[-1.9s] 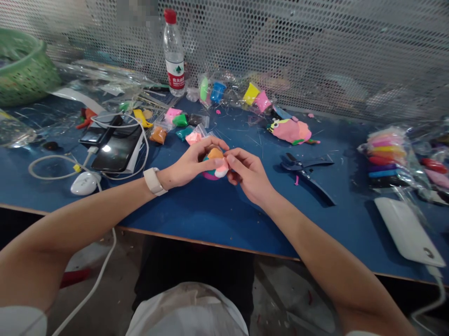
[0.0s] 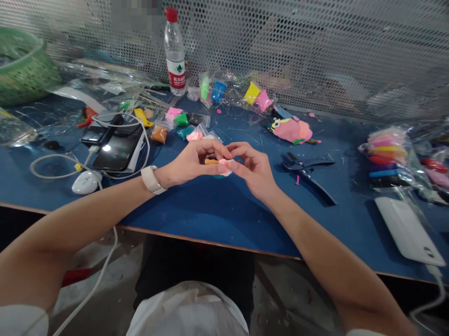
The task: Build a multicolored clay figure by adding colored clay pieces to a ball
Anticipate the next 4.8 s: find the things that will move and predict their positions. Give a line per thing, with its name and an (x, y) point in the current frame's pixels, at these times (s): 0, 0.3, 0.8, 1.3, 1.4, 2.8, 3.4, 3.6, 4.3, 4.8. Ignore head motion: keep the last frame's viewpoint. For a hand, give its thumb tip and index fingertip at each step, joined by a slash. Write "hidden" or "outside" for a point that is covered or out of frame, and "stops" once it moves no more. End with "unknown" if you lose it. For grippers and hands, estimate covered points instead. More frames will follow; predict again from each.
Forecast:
multicolored clay ball: (220, 166) (226, 166) (230, 168) (236, 168) (237, 168) (238, 153) (244, 155) (239, 160) (230, 170) (225, 168)
left hand: (232, 171)/(228, 161) (227, 156)/(232, 156) (230, 165)/(233, 159) (230, 171)/(236, 158) (230, 169)/(236, 156) (228, 154)/(224, 141) (229, 169)/(213, 173) (232, 200)/(207, 194) (235, 212)/(217, 202) (227, 210)/(215, 199)
right hand: (224, 164)/(226, 160) (230, 159)/(230, 157) (227, 160)/(231, 159) (233, 152)/(235, 157) (232, 152)/(235, 158) (221, 163)/(233, 140) (255, 141)/(232, 141) (248, 143)/(227, 148) (228, 151)/(219, 156) (221, 157)/(215, 152)

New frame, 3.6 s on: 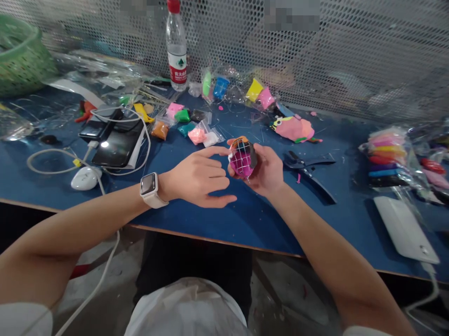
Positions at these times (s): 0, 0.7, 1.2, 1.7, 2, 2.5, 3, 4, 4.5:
multicolored clay ball: (243, 158) (233, 167) (227, 166) (225, 168) (225, 167) (224, 167) (223, 165) (224, 163) (240, 147)
left hand: (235, 198)/(209, 191) (237, 210)/(219, 199) (228, 208)/(216, 197) (223, 204)/(215, 202) (222, 194)/(215, 197) (220, 191)/(216, 195) (218, 191)/(214, 196) (222, 195)/(214, 194) (220, 179)/(204, 189)
right hand: (252, 140)/(230, 145) (232, 148)/(222, 154) (224, 154)/(217, 149) (219, 158)/(212, 155) (220, 157)/(214, 154) (220, 156)/(214, 153) (218, 158)/(213, 153) (214, 165)/(213, 155) (222, 160)/(235, 131)

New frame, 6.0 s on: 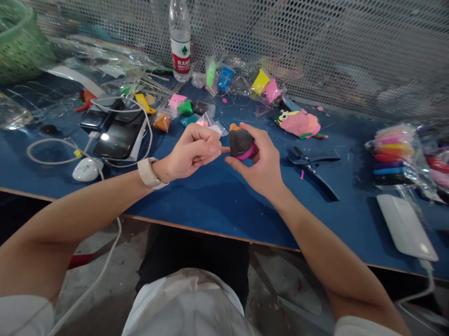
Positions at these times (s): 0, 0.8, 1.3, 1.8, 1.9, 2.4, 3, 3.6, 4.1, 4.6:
multicolored clay ball: (241, 143) (239, 146) (237, 147) stops
left hand: (229, 150)/(195, 157) (226, 149)/(195, 156) (228, 149)/(198, 158) (241, 153)/(204, 147) (241, 156)/(204, 148) (238, 162)/(214, 149) (241, 157)/(214, 145) (243, 164)/(214, 154) (243, 167)/(214, 157) (241, 168)/(214, 161)
right hand: (222, 163)/(235, 124) (236, 154)/(232, 122) (236, 148)/(229, 129) (231, 152)/(228, 129) (230, 153)/(228, 129) (230, 157)/(229, 128) (233, 152)/(231, 123) (237, 148)/(229, 125) (234, 151)/(227, 128) (233, 151)/(227, 129)

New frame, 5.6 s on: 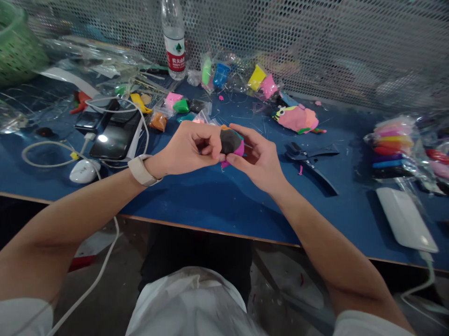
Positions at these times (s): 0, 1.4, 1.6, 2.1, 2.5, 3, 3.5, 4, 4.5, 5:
multicolored clay ball: (232, 145) (238, 137) (243, 135) (244, 133) (244, 133) (231, 139) (229, 142) (237, 140) (236, 146) (223, 161)
left hand: (236, 163)/(211, 160) (231, 152)/(220, 157) (235, 138)/(221, 139) (241, 147)/(227, 149) (234, 147)/(229, 150) (237, 140)/(235, 135) (236, 153)/(231, 142) (230, 130)/(234, 141) (219, 118)/(226, 126) (231, 149)/(234, 126)
right hand: (224, 161)/(224, 126) (236, 150)/(239, 117) (245, 140)/(243, 113) (237, 145)/(243, 112) (233, 146)/(249, 115) (223, 157)/(233, 121) (222, 159)/(231, 123) (223, 165)/(233, 116) (221, 162)/(227, 131) (228, 168)/(229, 132)

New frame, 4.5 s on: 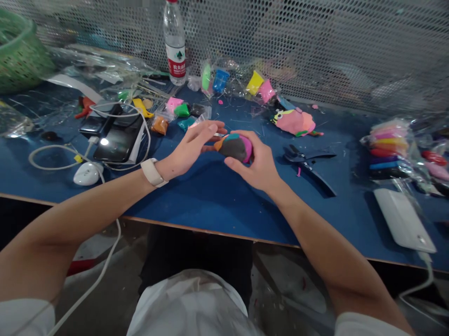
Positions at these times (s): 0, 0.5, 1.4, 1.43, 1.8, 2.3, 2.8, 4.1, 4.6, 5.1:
multicolored clay ball: (235, 148) (223, 164) (224, 163) (223, 163) (221, 164) (222, 166) (224, 164) (220, 165) (220, 164) (224, 160)
left hand: (219, 122)/(226, 130) (230, 152)/(234, 129) (230, 168)/(233, 157) (230, 168)/(232, 159) (232, 167)/(227, 162) (229, 153)/(225, 163) (229, 149)/(227, 158) (215, 160)/(216, 157) (215, 161)/(214, 155) (216, 159)/(216, 158)
right hand: (221, 164)/(227, 134) (227, 170)/(228, 135) (238, 141)/(237, 136) (238, 141)/(237, 137) (236, 141)/(234, 139) (234, 145)/(232, 142) (234, 144)/(231, 142) (218, 168)/(216, 156) (218, 168)/(216, 157) (230, 161)/(219, 152)

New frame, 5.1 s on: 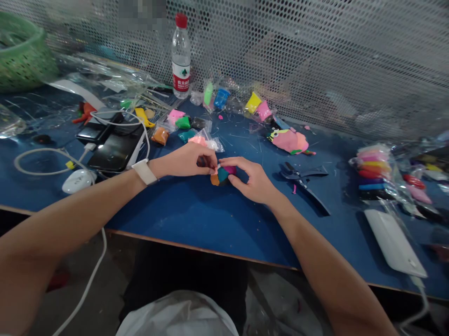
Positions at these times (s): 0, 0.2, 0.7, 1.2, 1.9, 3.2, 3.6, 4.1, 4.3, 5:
multicolored clay ball: (222, 175) (223, 176) (223, 176) (223, 176) (223, 175) (223, 175) (224, 174) (228, 169) (229, 170) (232, 171)
bag of salmon-pink clay: (199, 139) (199, 139) (199, 139) (199, 139) (199, 139) (199, 139) (199, 139) (202, 144) (205, 148) (214, 162)
left hand: (214, 172)/(214, 171) (215, 171)/(215, 171) (214, 168)/(216, 170) (219, 167)/(218, 169) (216, 169)/(218, 168) (218, 174)/(220, 166) (216, 160)/(214, 163) (203, 149)/(206, 135) (206, 154)/(209, 142) (223, 170)/(219, 158)
right hand: (228, 176)/(218, 166) (220, 182)/(216, 168) (223, 174)/(219, 168) (223, 169)/(219, 168) (221, 169)/(219, 166) (220, 178)/(221, 166) (218, 183)/(219, 165) (222, 179)/(223, 159) (219, 176)/(223, 156) (224, 169)/(225, 164)

